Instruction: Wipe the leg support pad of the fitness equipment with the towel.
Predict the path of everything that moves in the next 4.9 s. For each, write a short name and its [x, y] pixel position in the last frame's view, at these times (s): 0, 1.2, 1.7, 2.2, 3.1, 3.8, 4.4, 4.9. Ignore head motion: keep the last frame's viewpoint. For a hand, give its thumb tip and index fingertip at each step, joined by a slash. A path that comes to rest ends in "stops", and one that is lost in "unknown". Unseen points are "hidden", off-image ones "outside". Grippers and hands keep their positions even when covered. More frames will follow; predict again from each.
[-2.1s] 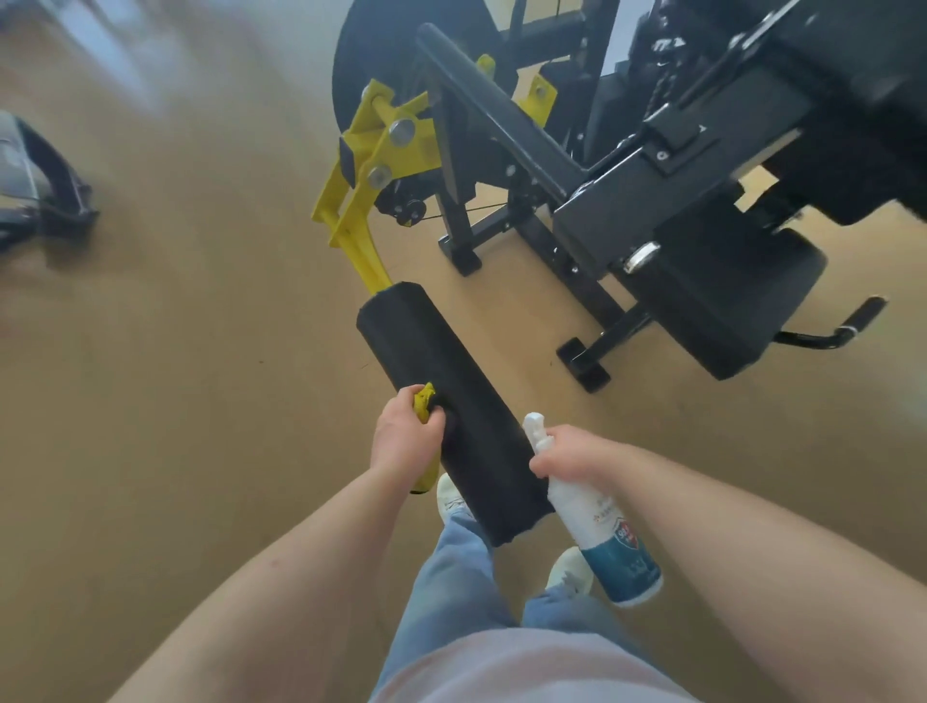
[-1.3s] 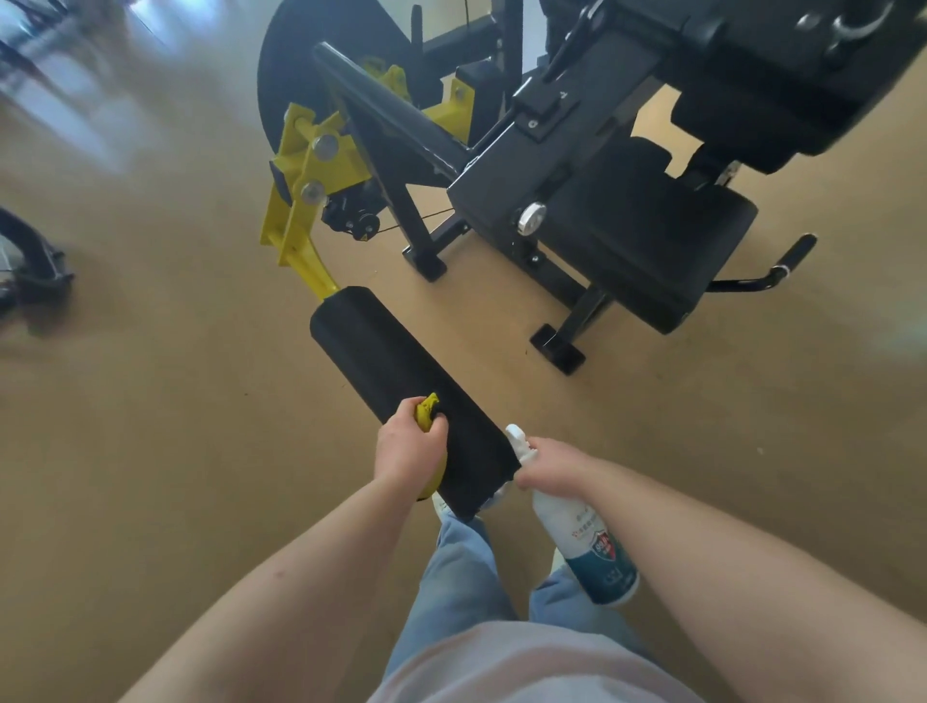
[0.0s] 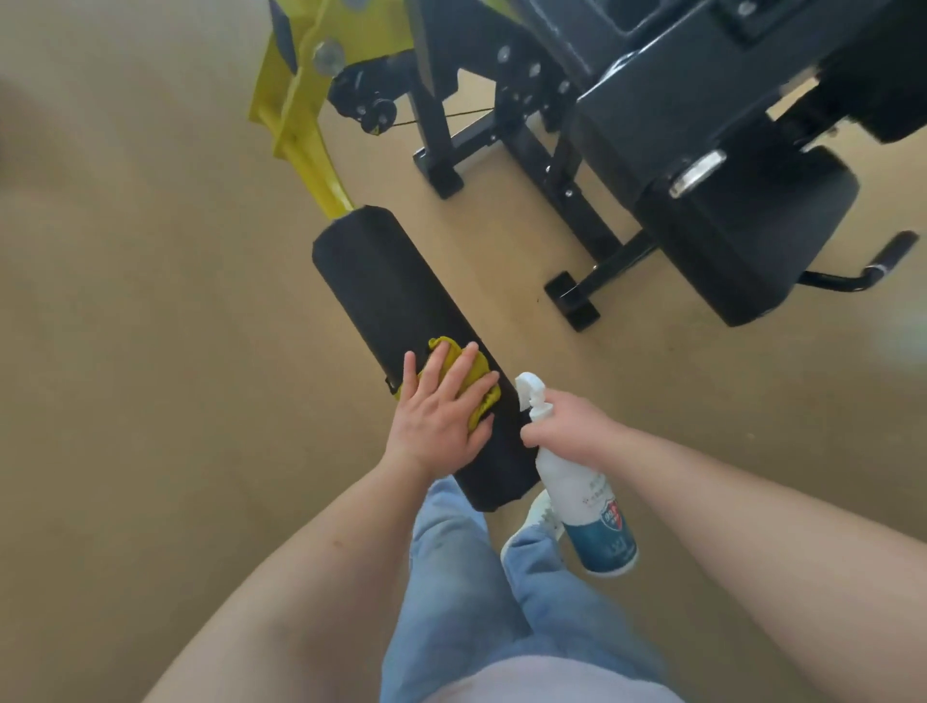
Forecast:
yellow towel: [459, 380] [335, 237] [398, 354] [486, 447] [335, 238] [358, 311] [346, 332] [331, 327]
white and teal spray bottle: [581, 490] [530, 453] [611, 526] [632, 541] [540, 435] [549, 462] [524, 425] [408, 323]
left hand: [489, 417]/[489, 376] [382, 252]/[355, 225] [442, 364]/[412, 342] [521, 489]/[514, 460] [361, 214]/[323, 200] [397, 319]/[367, 291] [348, 308]/[329, 289] [308, 279]/[305, 270]
right hand: [530, 433]/[532, 427] [490, 400]/[482, 374] [553, 473]/[550, 468] [571, 483]/[573, 481] [492, 384]/[492, 373] [492, 413]/[487, 402] [447, 375]/[443, 363] [346, 267]/[353, 252]

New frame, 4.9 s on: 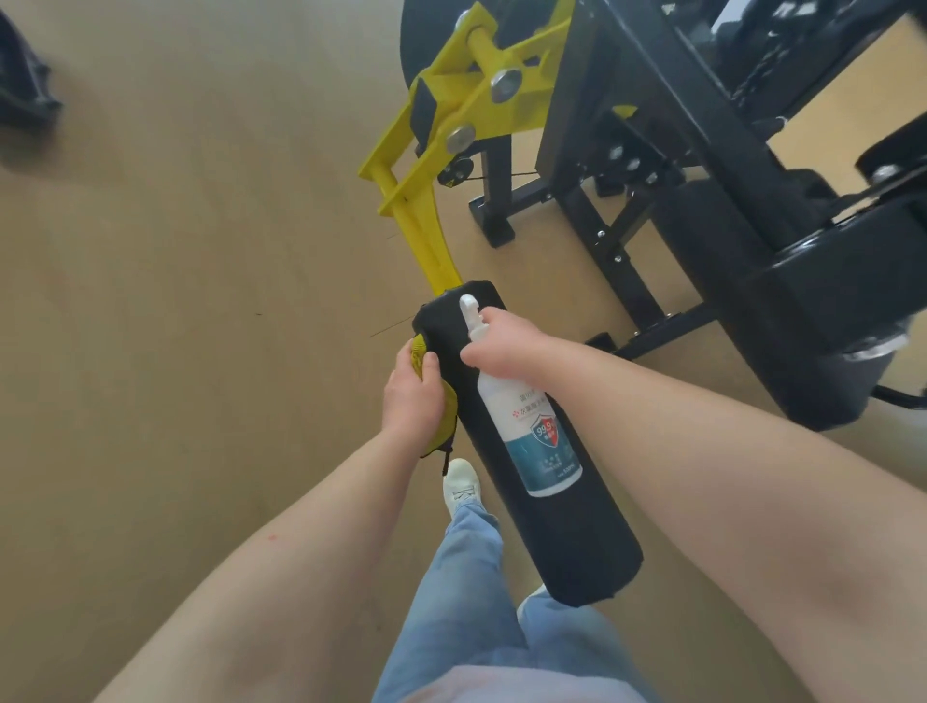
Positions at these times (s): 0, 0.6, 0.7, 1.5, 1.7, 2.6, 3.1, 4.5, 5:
yellow towel: [435, 397] [460, 448] [471, 464] [550, 560] [557, 568] [585, 547] [578, 461] [454, 304] [472, 366]
white and teal spray bottle: [523, 410] [603, 519] [623, 548] [731, 694] outside [751, 658] [678, 589] [594, 472] [600, 468]
left hand: [423, 351]/[413, 337] [449, 400]/[436, 383] [462, 415]/[446, 397] [554, 534]/[531, 499] [563, 545]/[535, 508] [643, 613]/[640, 576] [600, 506]/[595, 473] [468, 311]/[430, 287] [498, 356]/[435, 355]
right hand: [470, 348]/[474, 332] [535, 454]/[540, 440] [554, 478]/[559, 465] [652, 629]/[650, 599] [660, 639]/[662, 618] [687, 577]/[690, 551] [619, 514]/[618, 502] [511, 410]/[536, 374] [524, 410]/[537, 386]

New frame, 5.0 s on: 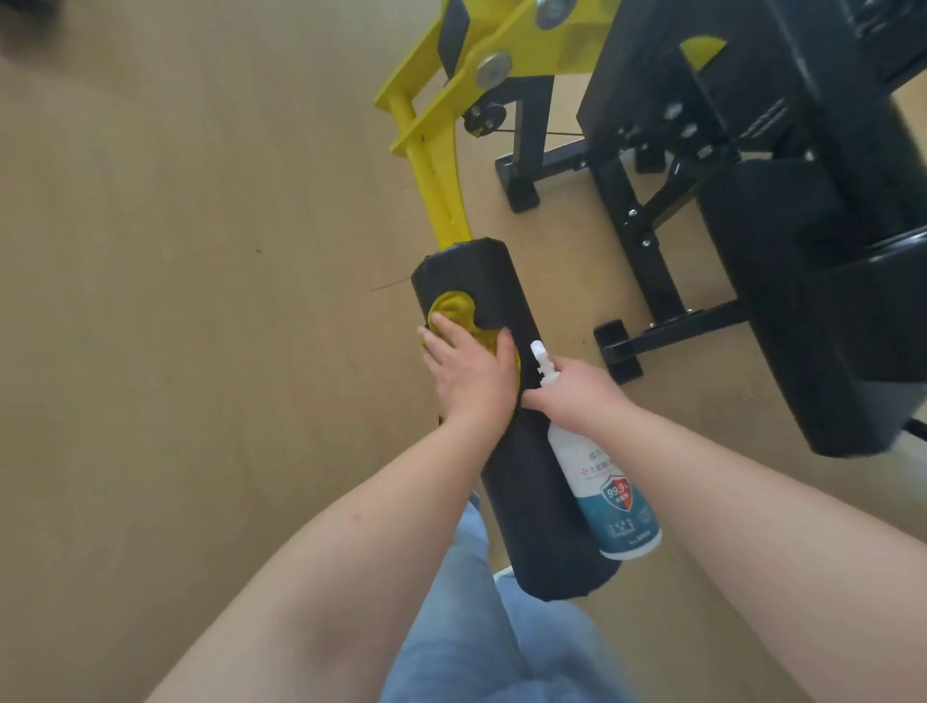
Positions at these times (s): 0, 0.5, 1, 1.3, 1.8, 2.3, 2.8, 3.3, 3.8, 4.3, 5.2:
yellow towel: [471, 336] [457, 288] [480, 363] [507, 443] [557, 573] [542, 499] [480, 314] [454, 281] [455, 374] [452, 368] [464, 391]
white and teal spray bottle: [595, 467] [592, 465] [636, 532] [679, 599] [703, 661] [694, 630] [643, 528] [645, 537] [640, 581] [551, 447] [586, 524]
left hand: [502, 329]/[432, 318] [464, 251]/[405, 244] [519, 363]/[442, 328] [546, 441]/[466, 404] [604, 584]/[525, 524] [573, 499]/[529, 441] [506, 301]/[488, 258] [489, 280]/[471, 239] [462, 364]/[442, 321] [450, 344]/[439, 307] [466, 362]/[461, 321]
right hand: [521, 392]/[539, 368] [513, 387]/[546, 343] [542, 445]/[574, 443] [586, 519]/[600, 513] [618, 585]/[622, 571] [618, 564]/[630, 561] [572, 460]/[581, 449] [569, 465]/[581, 449] [557, 502]/[584, 499] [491, 362]/[507, 352] [544, 432]/[555, 428]

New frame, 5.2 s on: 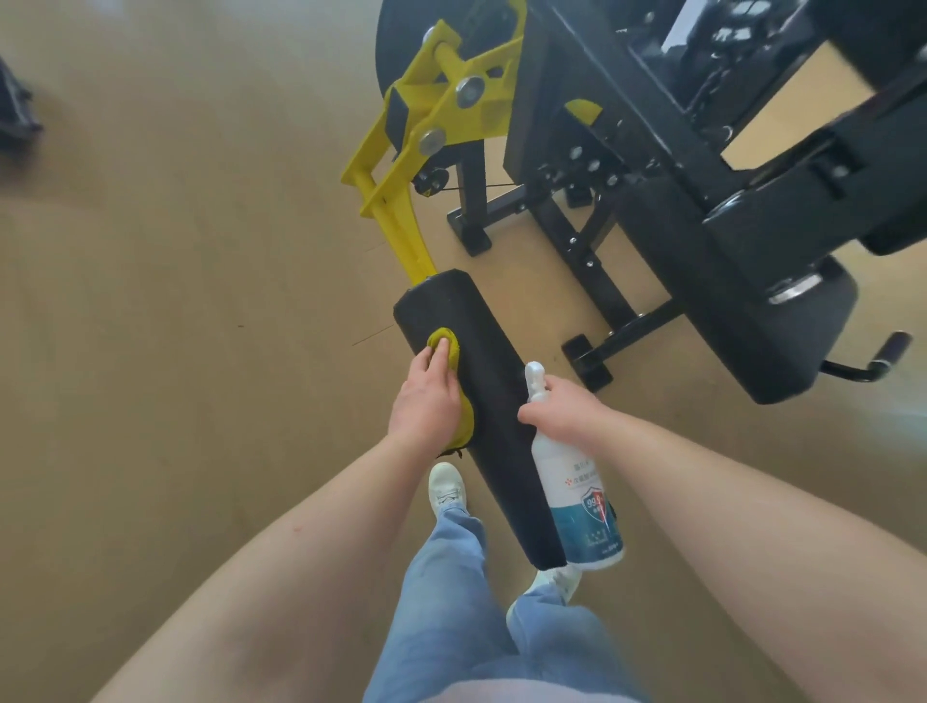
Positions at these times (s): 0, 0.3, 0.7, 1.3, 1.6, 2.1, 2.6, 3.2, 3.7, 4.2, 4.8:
yellow towel: [450, 388] [475, 434] [512, 486] [621, 482] [565, 504] [562, 458] [515, 362] [442, 306] [463, 342] [568, 484] [511, 381]
white and teal spray bottle: [572, 480] [611, 530] [669, 607] [702, 646] [709, 641] [660, 572] [605, 475] [598, 463] [651, 529] [737, 604] [673, 530]
left hand: [448, 363]/[439, 332] [474, 395]/[468, 362] [517, 445]/[502, 408] [623, 491]/[626, 462] [632, 542]/[624, 514] [616, 485]/[588, 476] [539, 367]/[526, 368] [459, 249]/[450, 270] [520, 361]/[518, 363] [634, 537]/[631, 542] [572, 403]/[553, 407]
right hand: [522, 410]/[532, 406] [554, 457]/[563, 444] [610, 534]/[611, 522] [648, 554]/[649, 539] [662, 549]/[660, 523] [619, 491]/[617, 483] [558, 411]/[566, 410] [536, 411]/[551, 406] [578, 467]/[593, 459] [672, 536]/[685, 527] [612, 471]/[614, 462]

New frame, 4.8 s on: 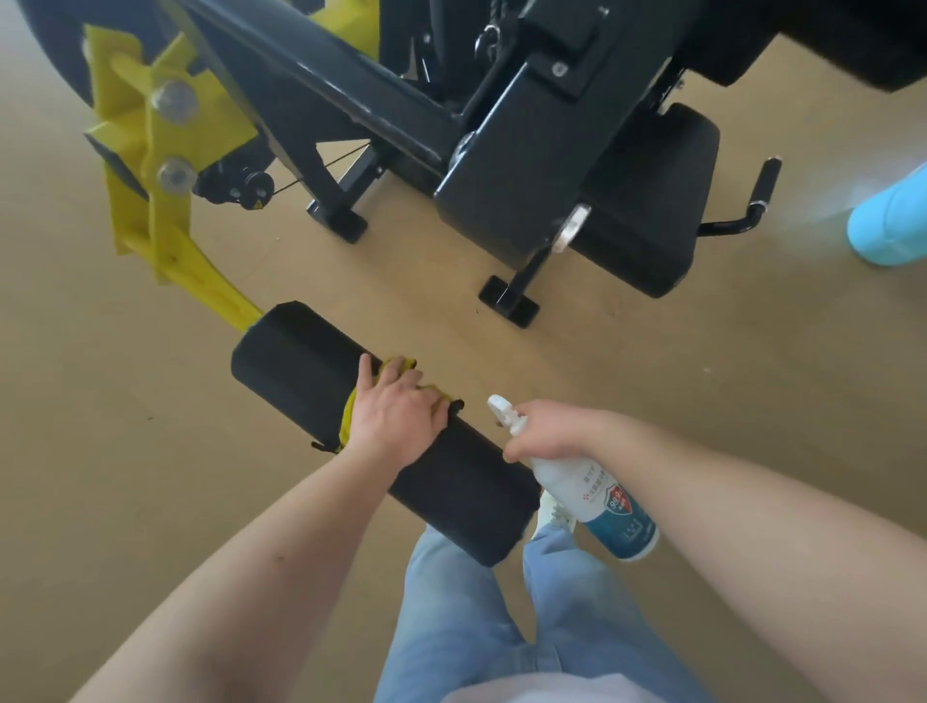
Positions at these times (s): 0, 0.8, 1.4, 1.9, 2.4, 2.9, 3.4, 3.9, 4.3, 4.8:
yellow towel: [380, 401] [246, 353] [249, 383] [252, 408] [322, 454] [427, 512] [510, 503] [507, 501] [451, 461] [368, 398]
white and teal spray bottle: [582, 486] [517, 474] [458, 462] [380, 433] [523, 499] [649, 563] [711, 564] [664, 554] [582, 509] [478, 454]
left hand: [448, 398]/[439, 403] [242, 295]/[249, 308] [233, 354]/[223, 336] [220, 365]/[218, 353] [289, 404]/[283, 393] [396, 456]/[408, 462] [557, 532]/[563, 500] [539, 518]/[525, 484] [474, 469]/[468, 444] [374, 394]/[372, 374]
right hand: [506, 454]/[510, 438] [425, 439]/[454, 426] [378, 419]/[385, 406] [303, 392]/[311, 384] [441, 475]/[447, 464] [560, 543]/[565, 530] [615, 544]/[601, 516] [577, 523]/[566, 502] [503, 474]/[497, 458] [414, 422]/[416, 416]

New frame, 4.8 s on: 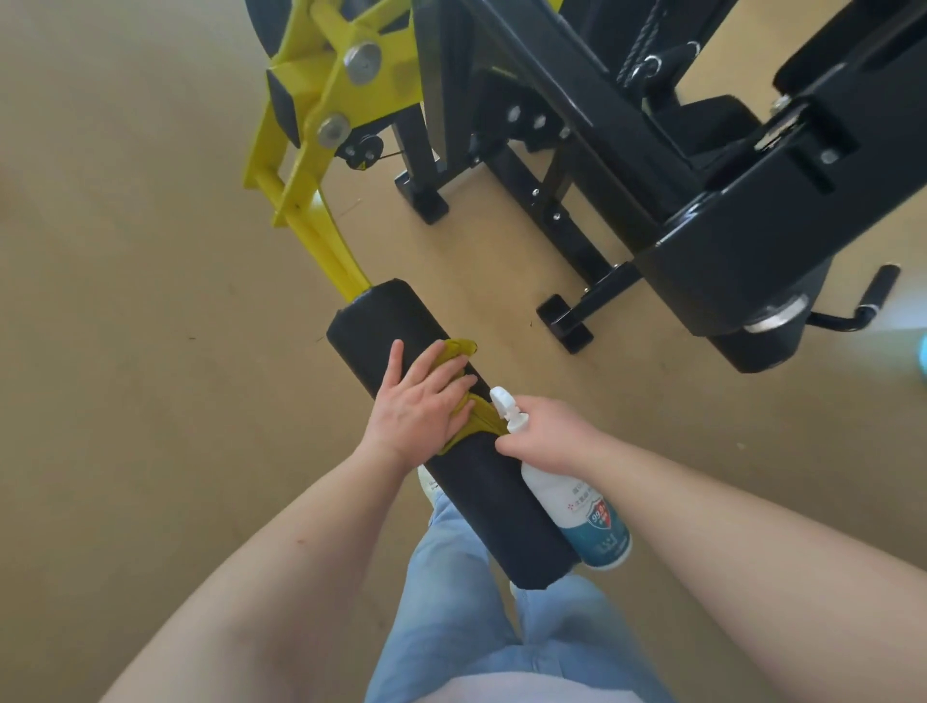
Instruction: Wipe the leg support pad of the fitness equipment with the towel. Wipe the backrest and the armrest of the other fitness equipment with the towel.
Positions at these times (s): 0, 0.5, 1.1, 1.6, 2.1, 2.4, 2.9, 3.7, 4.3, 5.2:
yellow towel: [458, 399] [402, 306] [374, 298] [446, 413] [536, 548] [512, 538] [423, 427] [408, 366] [755, 536] outside
white and teal spray bottle: [568, 491] [529, 457] [553, 486] [630, 591] [690, 633] [677, 615] [576, 505] [564, 460] [836, 626] outside
left hand: [468, 397]/[465, 375] [396, 286]/[385, 266] [370, 312]/[363, 291] [459, 445]/[455, 436] [552, 585]/[543, 573] [512, 563]/[520, 550] [404, 433]/[415, 426] [456, 373]/[470, 361] [827, 474]/[797, 456] outside
right hand: [507, 439]/[514, 435] [465, 408]/[449, 360] [491, 438]/[505, 436] [557, 537]/[570, 536] [604, 588]/[608, 577] [588, 578]/[588, 560] [506, 468]/[507, 458] [505, 413]/[499, 386] [789, 548]/[786, 530] outside

